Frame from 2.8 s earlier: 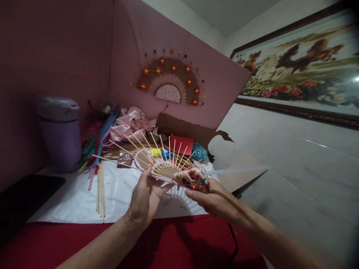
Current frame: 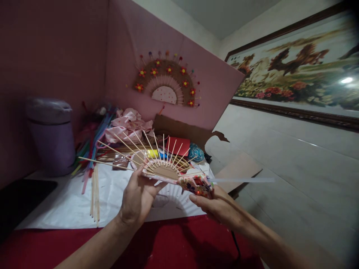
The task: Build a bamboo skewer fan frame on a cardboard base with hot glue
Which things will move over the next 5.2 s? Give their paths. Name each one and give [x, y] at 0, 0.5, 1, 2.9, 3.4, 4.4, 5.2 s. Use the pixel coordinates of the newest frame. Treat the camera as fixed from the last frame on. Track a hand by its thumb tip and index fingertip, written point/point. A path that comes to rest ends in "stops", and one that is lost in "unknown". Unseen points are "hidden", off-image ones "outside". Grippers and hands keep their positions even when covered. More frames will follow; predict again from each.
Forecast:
bamboo skewer fan frame on cardboard base: [163, 169] [162, 168] [162, 167] [152, 138] [154, 157] [157, 154] [160, 154]
floral patterned hot glue gun: [197, 185] [194, 184] [195, 184] [206, 186] stops
pink dotted fabric-covered semicircle: [139, 159] [139, 159] [139, 159] hidden [197, 182] [160, 170] [159, 170]
left hand: [145, 165]/[153, 157] [147, 167]/[154, 156] [145, 164]/[153, 156] [128, 130]/[136, 115] [133, 152]/[144, 144] [140, 161]/[149, 156] [146, 161]/[152, 153]

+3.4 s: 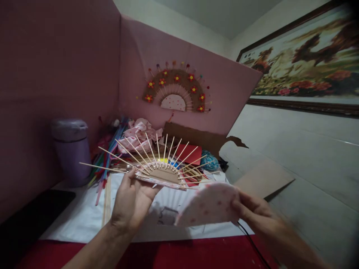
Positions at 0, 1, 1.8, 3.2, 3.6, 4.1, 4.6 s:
bamboo skewer fan frame on cardboard base: [162, 172] [165, 168] [168, 168] [174, 168] [173, 171] [170, 178] [169, 176]
pink dotted fabric-covered semicircle: [209, 205] [168, 184] [168, 183] [173, 185] [174, 189] [170, 195] [168, 195]
left hand: [141, 167]/[152, 157] [147, 176]/[156, 170] [154, 176]/[161, 166] [156, 178]/[164, 169] [165, 191]/[170, 177] [160, 192]/[162, 180] [156, 184]/[155, 177]
right hand: [228, 200]/[218, 198] [181, 182]/[186, 180] [182, 183]/[183, 182] [188, 193]/[184, 200] [191, 194]/[184, 188] [185, 200]/[182, 201] [185, 204]/[183, 201]

